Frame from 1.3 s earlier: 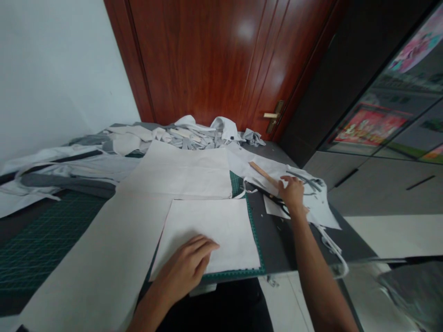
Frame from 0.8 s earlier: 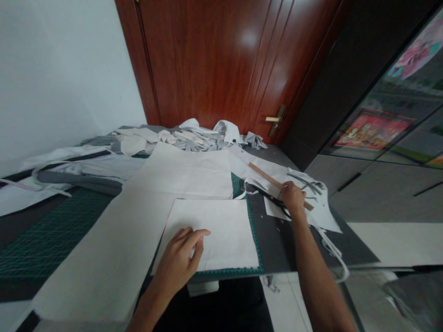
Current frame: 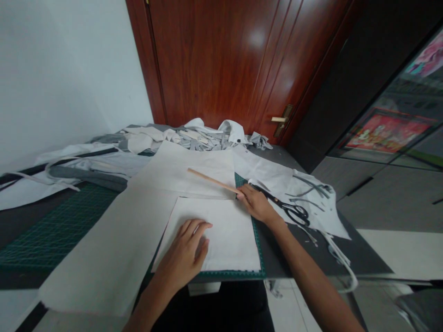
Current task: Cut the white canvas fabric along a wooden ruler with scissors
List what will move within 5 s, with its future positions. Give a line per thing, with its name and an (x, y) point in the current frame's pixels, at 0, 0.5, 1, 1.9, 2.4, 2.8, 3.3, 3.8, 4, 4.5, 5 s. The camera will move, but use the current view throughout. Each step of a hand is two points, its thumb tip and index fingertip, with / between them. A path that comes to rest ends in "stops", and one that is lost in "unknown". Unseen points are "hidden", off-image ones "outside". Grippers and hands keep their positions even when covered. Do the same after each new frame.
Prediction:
wooden ruler: (225, 186) (221, 205) (218, 211) stops
small white canvas rectangle: (213, 234) (213, 236) (214, 243) stops
large white canvas sheet: (145, 208) (145, 208) (145, 208) (142, 198) stops
left hand: (206, 239)/(214, 228) (219, 263)/(226, 234) (217, 278)/(226, 244) (150, 219)/(161, 204) (193, 229)/(201, 216) (191, 226)/(203, 215) (193, 227)/(203, 215) (195, 228)/(204, 215) (194, 228)/(204, 215) (199, 229)/(204, 216) (207, 232)/(204, 217)
right hand: (238, 195)/(234, 194) (231, 211)/(227, 204) (229, 219)/(225, 211) (231, 217)/(227, 211) (232, 211)/(227, 204) (238, 217)/(236, 206) (241, 217)/(241, 209) stops

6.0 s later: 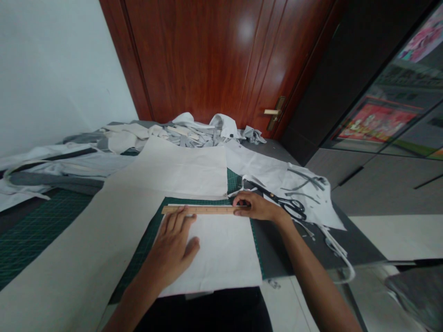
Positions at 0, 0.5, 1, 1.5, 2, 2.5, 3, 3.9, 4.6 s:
small pink tailor's chalk: hidden hidden hidden hidden hidden hidden (248, 191) (231, 197) (230, 195)
right hand: (234, 214)/(234, 209) (235, 214)/(234, 209) (235, 214)/(234, 209) (236, 215)/(235, 209) (238, 208)/(238, 207) (254, 187)/(251, 186) (249, 191)/(247, 192) (231, 197)/(231, 199) (230, 190)/(230, 193)

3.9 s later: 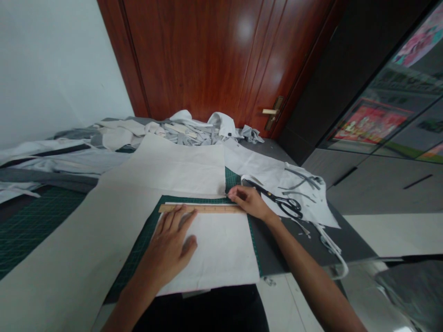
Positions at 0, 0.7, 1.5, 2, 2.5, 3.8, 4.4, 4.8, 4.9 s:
small pink tailor's chalk: (229, 196) (228, 194) (166, 202) (167, 205) (168, 204) (177, 203) (181, 203) stops
right hand: (229, 196)/(229, 197) (229, 188)/(229, 191) (167, 202)/(167, 203) (168, 205)/(168, 206) (169, 205)/(169, 206) (178, 205)/(178, 206) (182, 204)/(183, 204) (185, 203)/(186, 203) (185, 203)/(186, 203)

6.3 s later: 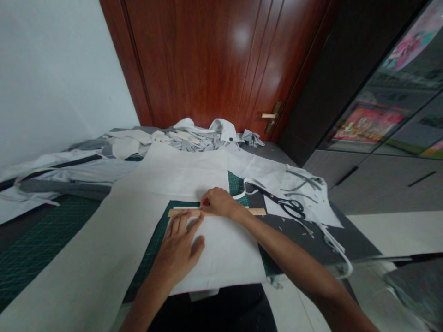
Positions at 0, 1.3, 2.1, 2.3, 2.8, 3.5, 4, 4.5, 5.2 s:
small pink tailor's chalk: (201, 207) (211, 207) (218, 207) (221, 207) (226, 207) (234, 207) (243, 208) (249, 207) (244, 182)
right hand: (202, 207)/(202, 207) (213, 207)/(212, 208) (220, 207)/(219, 209) (223, 206)/(222, 209) (227, 207)/(226, 209) (235, 206)/(234, 210) (243, 207)/(243, 210) (250, 207)/(250, 210) (244, 183)/(244, 184)

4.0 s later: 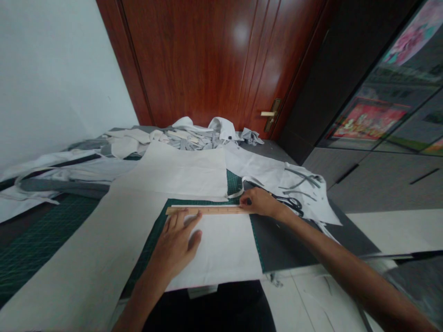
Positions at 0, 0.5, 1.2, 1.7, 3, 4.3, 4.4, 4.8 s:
small pink tailor's chalk: (241, 206) (247, 205) (242, 180) (235, 177) stops
right hand: (241, 205)/(241, 209) (248, 205)/(248, 209) (242, 181)/(242, 182) (244, 178)/(241, 176) (244, 215)/(241, 205) (265, 200)/(262, 195) (281, 198)/(277, 199) (285, 202)/(284, 197)

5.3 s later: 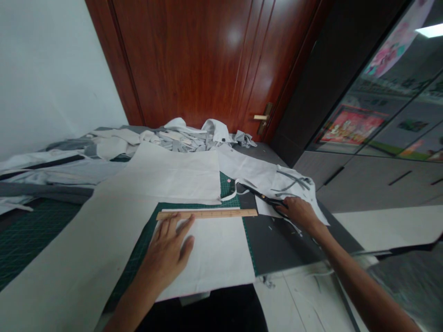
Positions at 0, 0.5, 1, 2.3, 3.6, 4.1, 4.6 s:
black tailor scissors: (270, 201) (278, 202) (291, 209) (275, 211) (273, 212) (270, 211) (268, 210)
left hand: (190, 237)/(194, 217) (193, 228)/(195, 219) (229, 207)/(231, 211) (234, 207)/(236, 210) stops
right hand: (279, 206)/(285, 207) (289, 208)/(296, 210) (292, 217)/(288, 212) (286, 220)/(282, 211) (285, 220)/(283, 212) (280, 217)/(281, 213) (276, 216)/(277, 212)

